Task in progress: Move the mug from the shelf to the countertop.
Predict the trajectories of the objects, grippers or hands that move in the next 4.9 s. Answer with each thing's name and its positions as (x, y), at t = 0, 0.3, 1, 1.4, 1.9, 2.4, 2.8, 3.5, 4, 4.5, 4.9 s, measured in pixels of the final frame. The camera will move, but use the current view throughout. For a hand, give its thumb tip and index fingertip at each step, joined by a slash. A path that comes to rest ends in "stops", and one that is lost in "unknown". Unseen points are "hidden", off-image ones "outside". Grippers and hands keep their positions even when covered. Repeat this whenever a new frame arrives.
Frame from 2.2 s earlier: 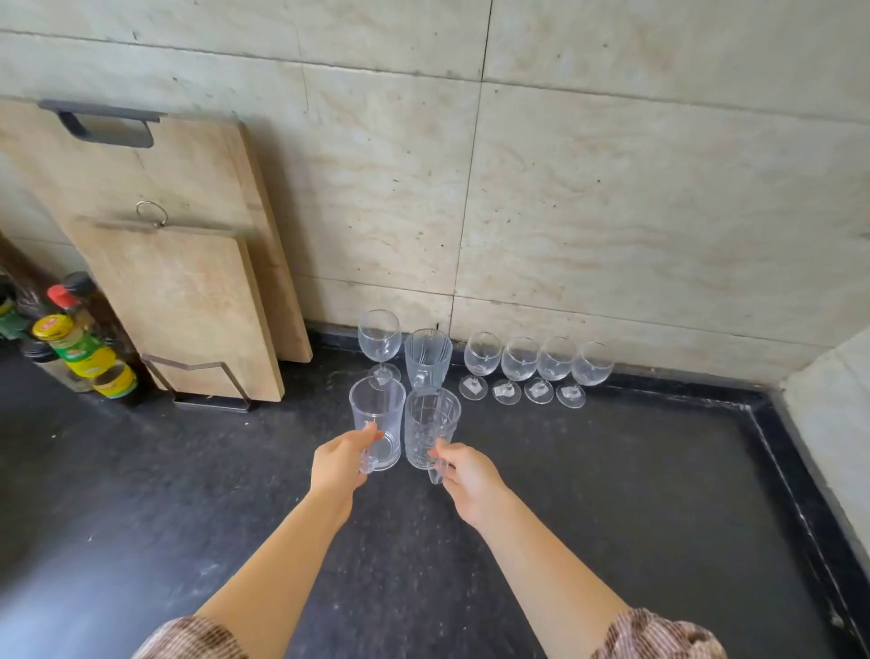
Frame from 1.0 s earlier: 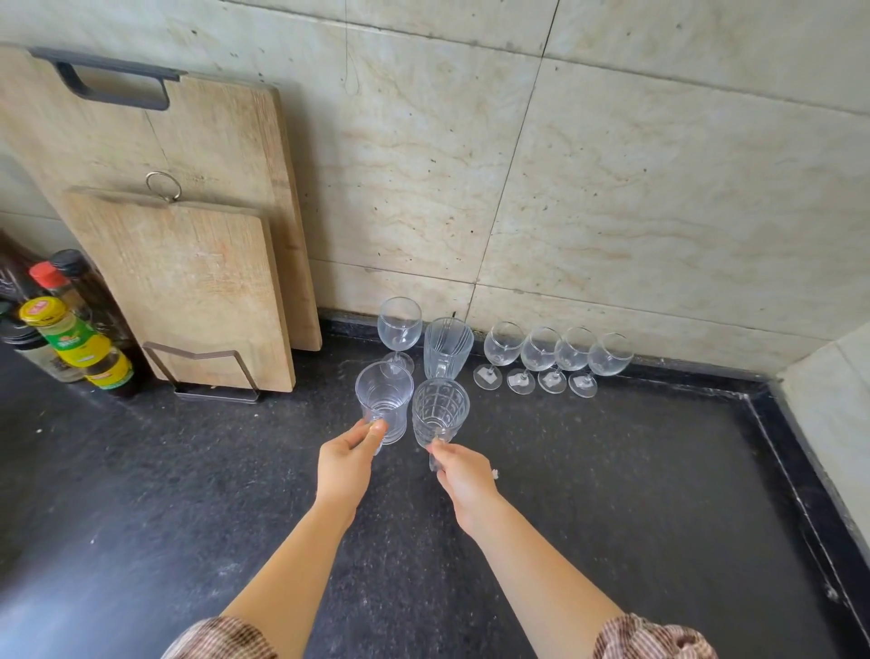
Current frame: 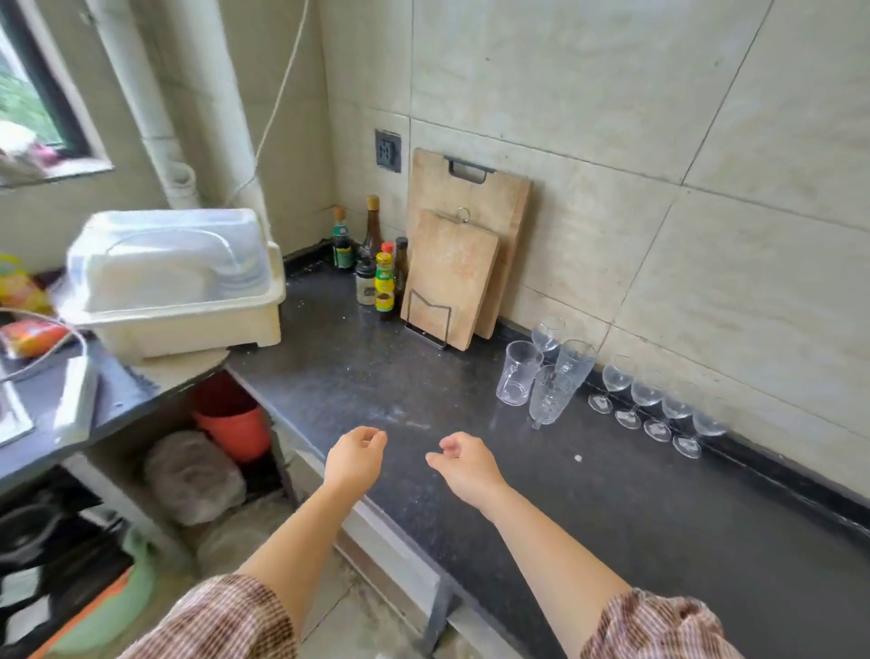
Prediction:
left hand: (381, 431)/(382, 432) (171, 491)/(178, 487) unknown
right hand: (428, 453)/(438, 445) (237, 491)/(258, 472) outside unknown

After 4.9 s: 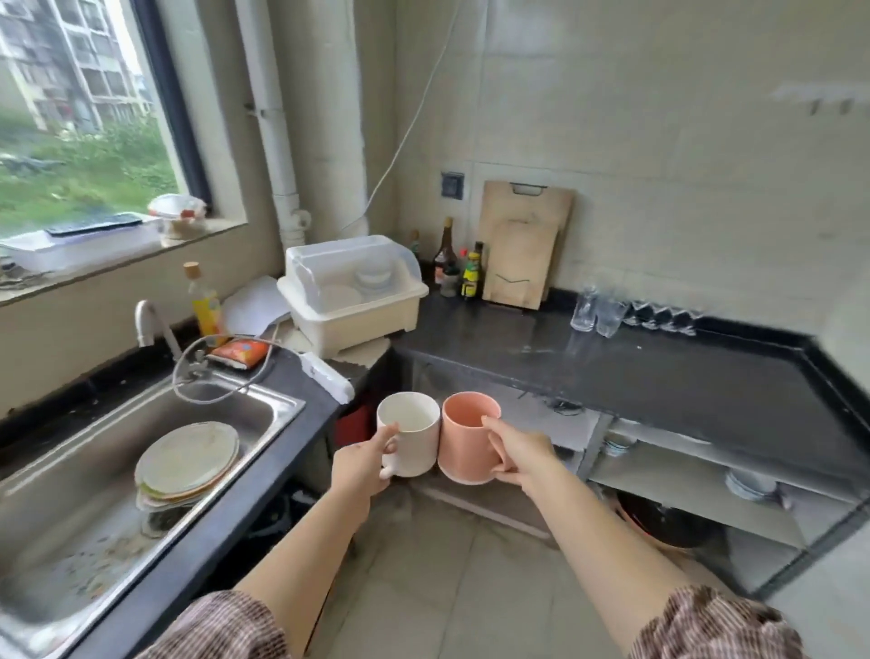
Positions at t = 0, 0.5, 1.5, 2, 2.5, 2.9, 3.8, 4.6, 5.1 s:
plain white mug: (408, 432) (556, 341) (659, 307) (656, 299) (651, 303) (654, 299) (657, 296) hidden hidden
pink mug: (469, 436) (601, 352) (687, 316) (679, 311) (678, 311) (679, 312) (685, 301) hidden hidden
left hand: (400, 423)/(396, 448) (538, 342)/(541, 352) (648, 322)/(649, 330) (648, 323)/(651, 325) (646, 328)/(641, 334) (645, 331)/(647, 337) (568, 326)/(565, 328) (298, 448)/(278, 451) outside
right hand: (480, 419)/(485, 438) (613, 349)/(616, 365) (690, 322)/(692, 339) (677, 323)/(680, 337) (673, 324)/(674, 341) (675, 326)/(674, 342) (594, 321)/(595, 323) (345, 417)/(330, 398) outside

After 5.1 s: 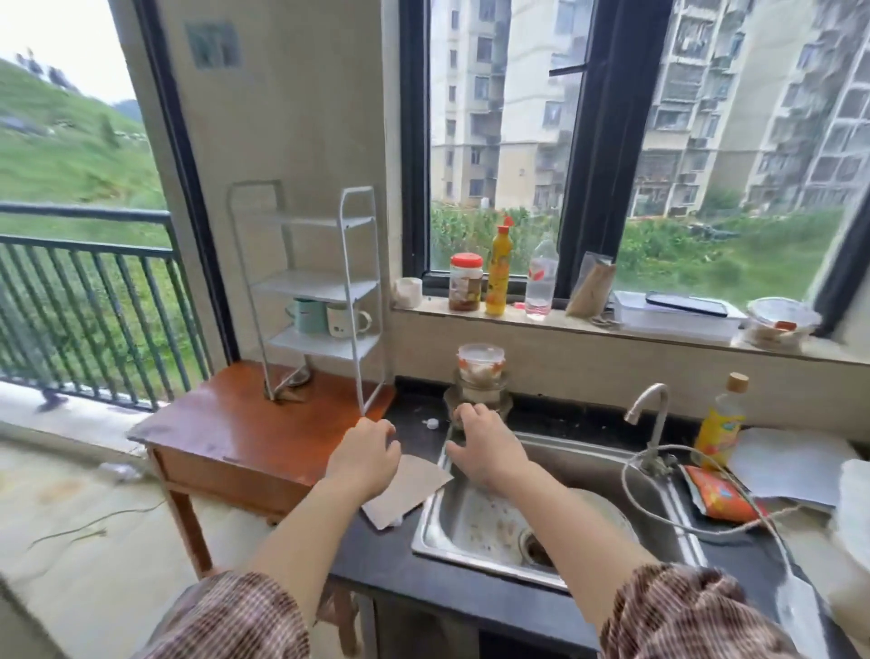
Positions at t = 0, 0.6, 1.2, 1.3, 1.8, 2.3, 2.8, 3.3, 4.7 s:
mint green mug: (310, 315) (310, 315) (310, 315) (310, 315) (304, 321) (304, 322) (299, 321) (289, 319) (361, 401)
white mug with cartoon print: (344, 321) (344, 321) (344, 321) (344, 321) (340, 327) (341, 330) (338, 329) (331, 332) (400, 416)
left hand: (395, 438)/(393, 430) (308, 367)/(309, 362) (283, 334)/(287, 324) (288, 331)/(287, 319) (298, 324)/(294, 310) (300, 318)/(294, 309) (294, 316)/(293, 325) (287, 306)/(285, 327) (348, 389)/(356, 396)
right hand: (448, 438)/(457, 415) (333, 363)/(342, 349) (304, 340)/(323, 327) (311, 336)/(331, 323) (322, 327)/(341, 316) (338, 331)/(358, 322) (329, 325)/(337, 329) (331, 318)/(332, 332) (400, 413)/(396, 411)

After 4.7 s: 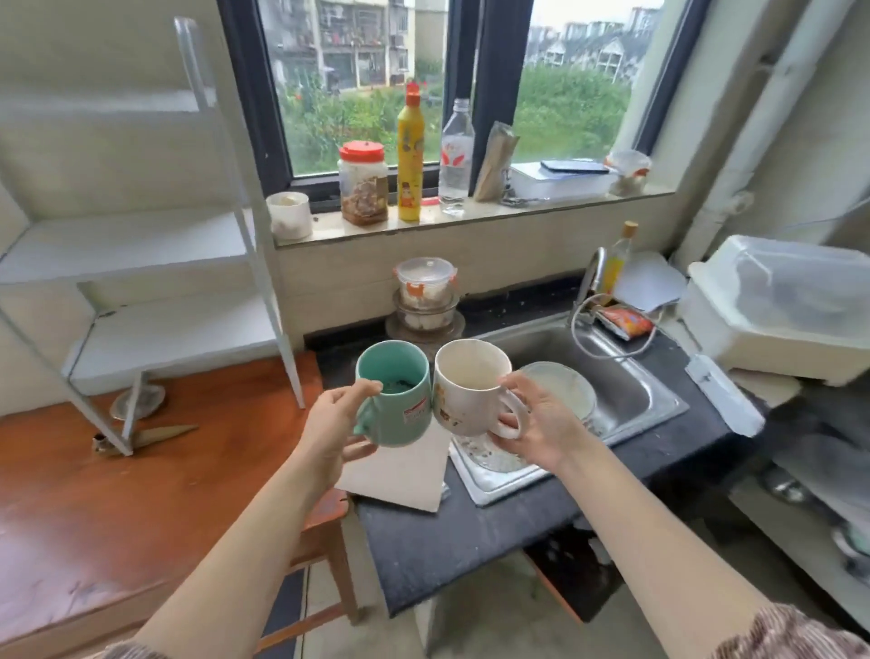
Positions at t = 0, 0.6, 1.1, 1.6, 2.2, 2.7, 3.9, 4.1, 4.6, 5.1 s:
mint green mug: (394, 393) outside outside outside outside outside outside outside outside outside
white mug with cartoon print: (472, 387) outside outside outside outside outside outside outside outside outside
left hand: (380, 386)/(371, 389) outside outside outside outside outside outside outside outside outside
right hand: (492, 385)/(489, 385) outside outside outside outside outside outside outside outside outside

